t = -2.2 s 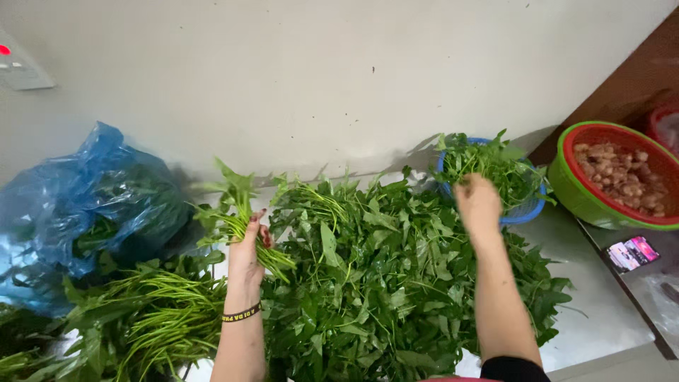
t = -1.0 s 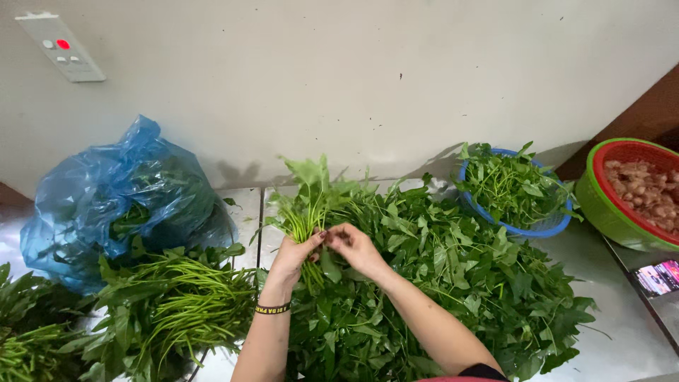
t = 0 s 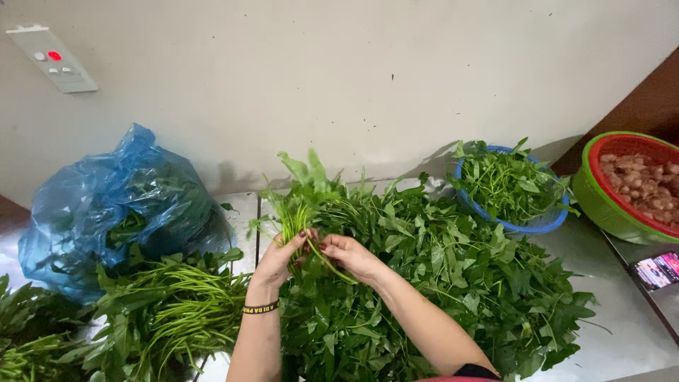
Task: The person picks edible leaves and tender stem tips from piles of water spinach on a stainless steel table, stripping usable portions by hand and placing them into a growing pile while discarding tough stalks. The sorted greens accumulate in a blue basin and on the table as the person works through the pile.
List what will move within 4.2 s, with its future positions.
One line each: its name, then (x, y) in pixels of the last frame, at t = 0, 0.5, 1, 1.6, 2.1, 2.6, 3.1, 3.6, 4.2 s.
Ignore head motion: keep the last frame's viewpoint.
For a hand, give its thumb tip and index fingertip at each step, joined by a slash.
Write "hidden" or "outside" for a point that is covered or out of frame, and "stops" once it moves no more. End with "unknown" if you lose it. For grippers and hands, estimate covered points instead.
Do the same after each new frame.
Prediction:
thick bunch of water spinach stems: (296, 220) (258, 222) (284, 216) (243, 223) (292, 223) (306, 215) (281, 212) (281, 214) (256, 215)
left hand: (303, 234)/(310, 232) (268, 220)/(272, 219) (291, 228)/(296, 228) (254, 215)/(260, 216) (304, 216)/(307, 215) (320, 226)/(327, 226) (296, 213)/(300, 214) (296, 213)/(300, 215) (273, 207)/(274, 210)
right hand: (324, 249)/(324, 251) (343, 294)/(348, 290) (318, 262)/(319, 268) (356, 222)/(362, 217) (340, 243)/(346, 239) (336, 218)/(330, 222) (335, 265)/(339, 262) (324, 254)/(324, 243) (348, 296)/(340, 283)

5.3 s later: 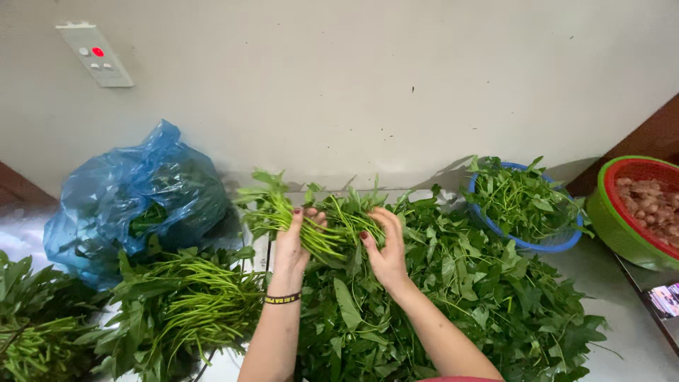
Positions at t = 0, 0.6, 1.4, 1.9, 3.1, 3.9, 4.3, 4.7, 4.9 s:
thick bunch of water spinach stems: (291, 221) (292, 219) (140, 250) (200, 297) hidden hidden hidden hidden hidden
thin bunch of water spinach stems: hidden hidden hidden hidden (346, 237) (320, 229) (319, 229) (324, 231) (317, 229)
left hand: (297, 211)/(302, 212) (309, 213)/(298, 199) (173, 256)/(158, 250) (212, 254)/(220, 250) (355, 243)/(354, 245) (325, 228)/(326, 231) (310, 227)/(313, 226) (315, 231)/(317, 228) (310, 227)/(312, 226)
right hand: (365, 233)/(370, 218) (351, 201)/(337, 206) (191, 266)/(190, 244) (222, 301)/(224, 283) (364, 270)/(370, 266) (352, 270)/(356, 270) (384, 256)/(369, 249) (364, 250)/(358, 249) (366, 264)/(359, 271)

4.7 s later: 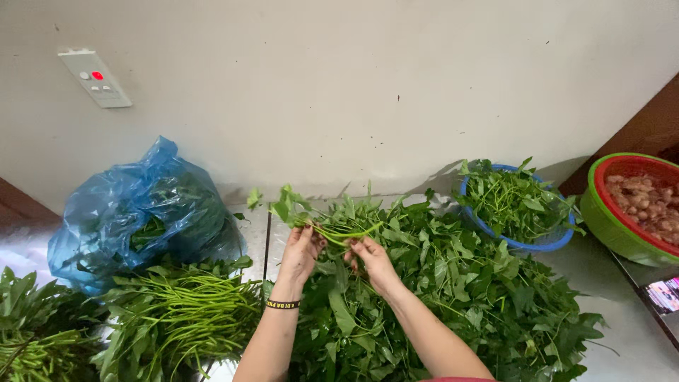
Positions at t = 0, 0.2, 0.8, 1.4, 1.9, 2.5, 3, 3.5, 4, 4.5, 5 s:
thin bunch of water spinach stems: (316, 225) (310, 224) (320, 217) (295, 231) (311, 223) (321, 218) (317, 229) (283, 225) (294, 236) (320, 227) (342, 222)
left hand: (308, 226)/(309, 223) (302, 222)/(304, 221) (332, 231)/(332, 232) (291, 233)/(297, 232) (318, 243)/(324, 233) (319, 233)/(331, 226) (315, 239)/(324, 245) (280, 235)/(286, 242) (298, 235)/(306, 233) (329, 237)/(328, 234) (345, 233)/(347, 229)
right hand: (355, 242)/(350, 242) (357, 255)/(351, 263) (361, 247)/(361, 237) (368, 297)/(369, 290) (330, 269)/(336, 265) (329, 263)/(332, 268) (328, 224)/(327, 222) (355, 227)/(354, 232) (343, 238)/(346, 232) (333, 255)/(338, 247) (359, 221)/(356, 221)

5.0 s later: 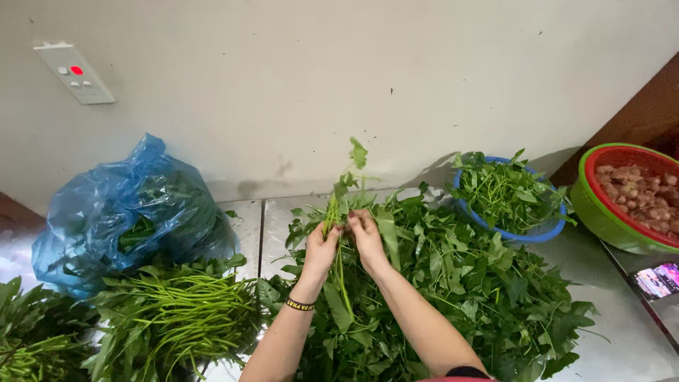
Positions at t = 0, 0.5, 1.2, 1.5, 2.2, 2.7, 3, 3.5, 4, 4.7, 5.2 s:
thin bunch of water spinach stems: (335, 215) (312, 211) (299, 213) (270, 215) (251, 219) (251, 219) (256, 216) (251, 217) (250, 216) (266, 215) (283, 223)
left hand: (338, 227)/(340, 223) (317, 214)/(315, 215) (307, 220)/(304, 219) (278, 217)/(275, 217) (261, 225)/(262, 218) (260, 226)/(261, 218) (265, 225)/(267, 216) (261, 225)/(261, 216) (261, 226)/(262, 217) (275, 225)/(276, 217) (294, 228)/(302, 229)
right hand: (352, 215)/(349, 215) (337, 242)/(336, 245) (331, 254)/(337, 255) (337, 285)/(344, 288) (354, 275)/(342, 256) (360, 316)/(359, 307) (366, 277)/(353, 266) (380, 247)/(370, 237) (343, 334)/(316, 309) (375, 236)/(379, 233) (356, 236)/(358, 233)

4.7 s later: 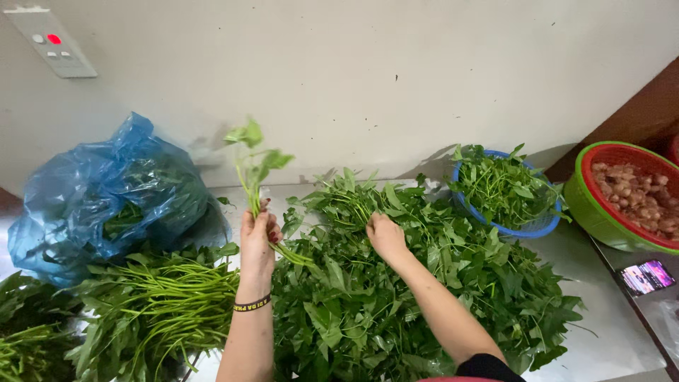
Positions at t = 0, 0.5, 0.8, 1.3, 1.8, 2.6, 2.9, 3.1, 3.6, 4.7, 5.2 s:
thin bunch of water spinach stems: (256, 203) (273, 211) (300, 218) (338, 231) (313, 214) (294, 211) (292, 207) (300, 208) (301, 206) (303, 205) (295, 205)
small water spinach sprig: hidden hidden hidden hidden hidden hidden (371, 234) (396, 217) (452, 227) hidden hidden
left hand: (266, 213)/(266, 205) (285, 216)/(294, 218) (310, 223)/(320, 227) (349, 233)/(352, 238) (323, 226)/(326, 221) (302, 227)/(308, 226) (300, 223)/(307, 226) (306, 224)/(314, 225) (308, 223)/(314, 224) (316, 228)/(320, 230) (311, 218)/(313, 215)
right hand: (368, 227)/(372, 223) (349, 226)/(351, 223) (359, 214)/(357, 211) (368, 239)/(364, 238) (330, 295)/(330, 289) (381, 251)/(370, 245) (383, 240)/(379, 234) (407, 231)/(401, 222) (462, 208)/(458, 207) (344, 243)/(351, 243) (359, 277)/(354, 263)

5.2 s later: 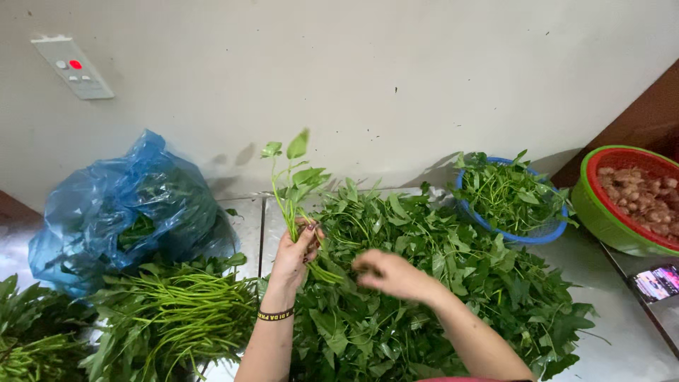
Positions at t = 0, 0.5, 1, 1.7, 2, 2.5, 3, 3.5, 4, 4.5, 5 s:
thin bunch of water spinach stems: (295, 214) (242, 221) (253, 220) (308, 223) (280, 215) (309, 224) (286, 227) (270, 230) (240, 229) (245, 224) (252, 228)
left hand: (311, 227)/(313, 224) (259, 222)/(262, 224) (271, 224)/(274, 225) (330, 234)/(331, 236) (303, 225)/(303, 223) (324, 238)/(323, 239) (305, 233)/(307, 233) (288, 247)/(291, 248) (263, 232)/(266, 236) (265, 231)/(268, 227) (269, 228)/(276, 223)
right hand: (359, 286)/(354, 272) (332, 300)/(333, 306) (364, 233)/(370, 229) (346, 257)/(352, 254) (337, 294)/(345, 289) (333, 232)/(335, 232) (324, 276)/(326, 260) (312, 283)/(319, 286) (327, 319)/(337, 312) (374, 221)/(373, 218) (526, 168)/(525, 168)

